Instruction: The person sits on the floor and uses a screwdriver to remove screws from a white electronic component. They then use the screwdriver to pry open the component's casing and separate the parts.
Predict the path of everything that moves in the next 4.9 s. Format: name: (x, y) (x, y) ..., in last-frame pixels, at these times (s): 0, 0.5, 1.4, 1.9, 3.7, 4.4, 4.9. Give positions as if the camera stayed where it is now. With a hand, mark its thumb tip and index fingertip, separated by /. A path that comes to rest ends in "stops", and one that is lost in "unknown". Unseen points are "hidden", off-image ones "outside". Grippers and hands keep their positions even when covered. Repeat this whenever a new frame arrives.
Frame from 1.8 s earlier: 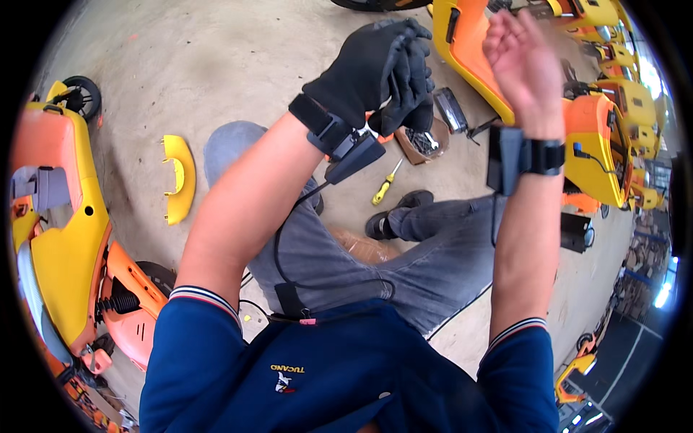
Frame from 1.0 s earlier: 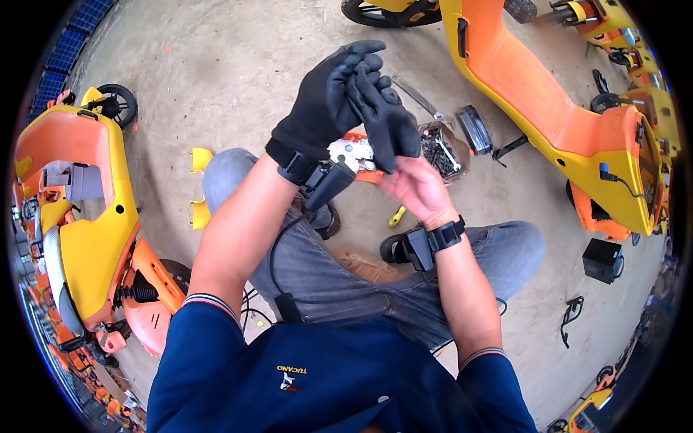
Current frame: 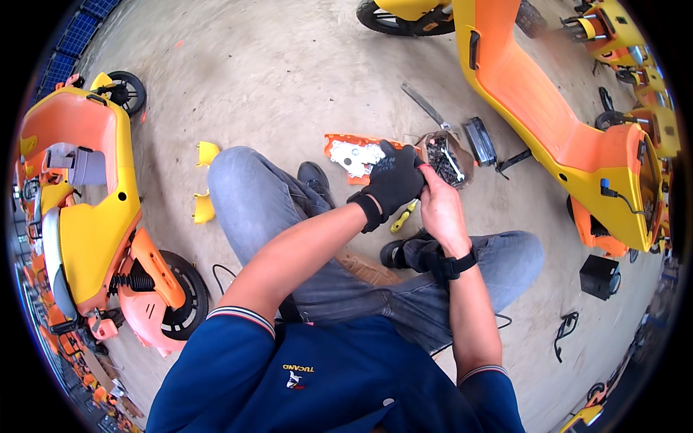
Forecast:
left hand: (420, 169)/(412, 167) (423, 186)/(429, 169) (433, 205)/(436, 199) (430, 204)/(435, 196) (425, 224)/(425, 214) (440, 230)/(438, 224) (427, 202)/(430, 182)
right hand: (429, 186)/(420, 162) (434, 170)/(429, 173) (440, 134)/(425, 149) (438, 131)/(421, 120) (376, 197)/(395, 175) (374, 201)/(389, 174) (397, 171)/(412, 155)

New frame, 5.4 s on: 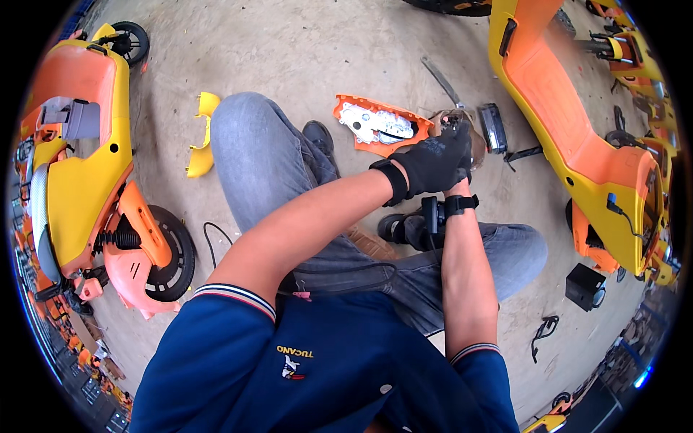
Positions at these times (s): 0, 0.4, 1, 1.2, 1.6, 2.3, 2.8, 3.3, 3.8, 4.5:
white oval circuit board: (392, 126) (392, 126) (392, 126) (392, 126) (392, 126) (392, 126) (392, 126) (396, 129) (393, 117) (412, 51)
left hand: (460, 174)/(463, 144) (457, 168)/(455, 153) (462, 165)/(460, 173) (467, 182)/(467, 180) (449, 117)/(459, 114) (399, 12)/(401, 21) (399, 6)/(403, 20) (401, 6)/(405, 22) (392, 43)/(392, 46) (401, 80)/(411, 87)
right hand: (466, 126)/(450, 118) (469, 128)/(450, 121) (449, 132)/(453, 118) (445, 137)/(450, 121) (445, 130)/(443, 125) (417, 144)/(422, 145) (403, 144)/(412, 133) (404, 147)/(413, 138) (408, 134)/(409, 134) (437, 92)/(431, 90)

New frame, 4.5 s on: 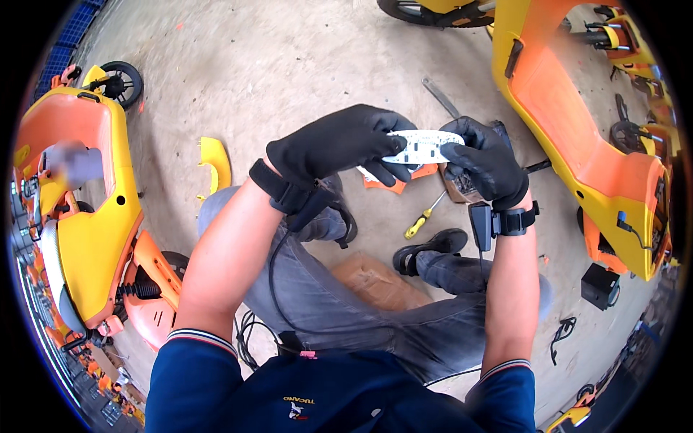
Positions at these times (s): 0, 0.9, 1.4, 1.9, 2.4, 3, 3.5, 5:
white oval circuit board: (422, 146) (455, 199) (459, 215) (431, 209) (378, 152) (290, 102) (284, 75) (430, 196)
left hand: (407, 144)/(418, 142) (425, 178)/(437, 171) (425, 191)/(437, 173) (426, 191)/(434, 175) (385, 138)/(399, 120) (348, 98)/(369, 95) (322, 96)/(344, 87) (423, 190)/(437, 176)
right hand: (446, 147)/(439, 141) (484, 169)/(470, 157) (480, 173)/(465, 163) (471, 157)/(458, 147) (447, 134)/(430, 133) (372, 197)/(375, 195) (364, 205)/(369, 201) (448, 194)/(450, 181)

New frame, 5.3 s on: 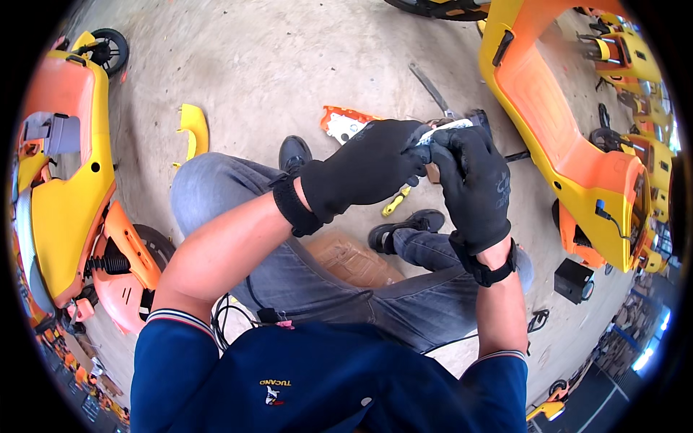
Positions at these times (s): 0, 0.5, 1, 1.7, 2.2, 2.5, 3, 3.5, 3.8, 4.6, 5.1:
white oval circuit board: (442, 131) (441, 134) (442, 136) (448, 129) (455, 120) (457, 121) (451, 123) (404, 70) (480, 136) stops
left hand: (424, 158)/(434, 146) (419, 159)/(428, 149) (422, 161)/(429, 154) (437, 152)/(454, 120) (428, 158)/(440, 133) (429, 160)/(444, 138) (427, 148)/(433, 134) (403, 85)/(407, 76) (455, 144)/(463, 137) (456, 165)/(463, 145) (457, 169)/(469, 141)
right hand: (438, 151)/(442, 143) (435, 155)/(442, 147) (438, 158)/(445, 145) (446, 160)/(454, 139) (448, 159)/(460, 122) (447, 161)/(459, 126) (458, 153)/(463, 125) (507, 135)/(443, 115) (478, 131)/(452, 111) (406, 171)/(400, 163) (392, 193)/(387, 183)

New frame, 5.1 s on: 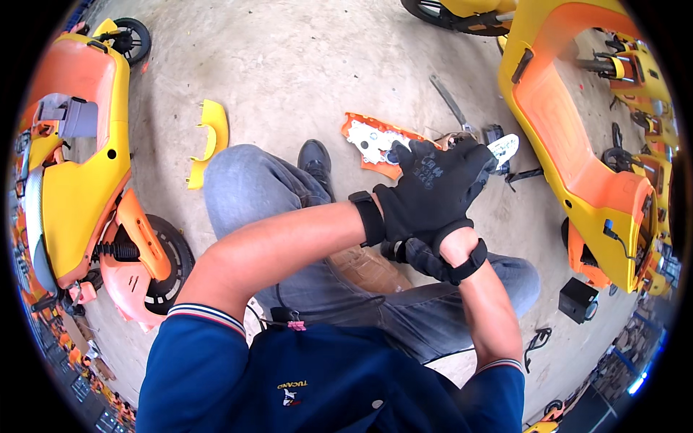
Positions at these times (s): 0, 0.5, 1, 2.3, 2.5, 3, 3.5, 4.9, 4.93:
white oval circuit board: (499, 150) (489, 158) (487, 145) (472, 159) (474, 158) (478, 182) (465, 190) (471, 175) (471, 174)
left hand: (475, 183)/(487, 156) (466, 176)/(465, 149) (470, 159)/(470, 149) (471, 189)/(472, 188) (469, 190)/(476, 187) (464, 204)/(493, 149) (482, 195)/(486, 181) (465, 200)/(478, 178) (463, 199)/(476, 177)
right hand: (409, 203)/(404, 193) (439, 163)/(429, 151) (404, 176)/(404, 159) (475, 201)/(481, 181) (486, 198)/(490, 186) (517, 175)/(510, 161) (503, 180)/(499, 164) (498, 187)/(499, 174) (493, 189)/(495, 177)

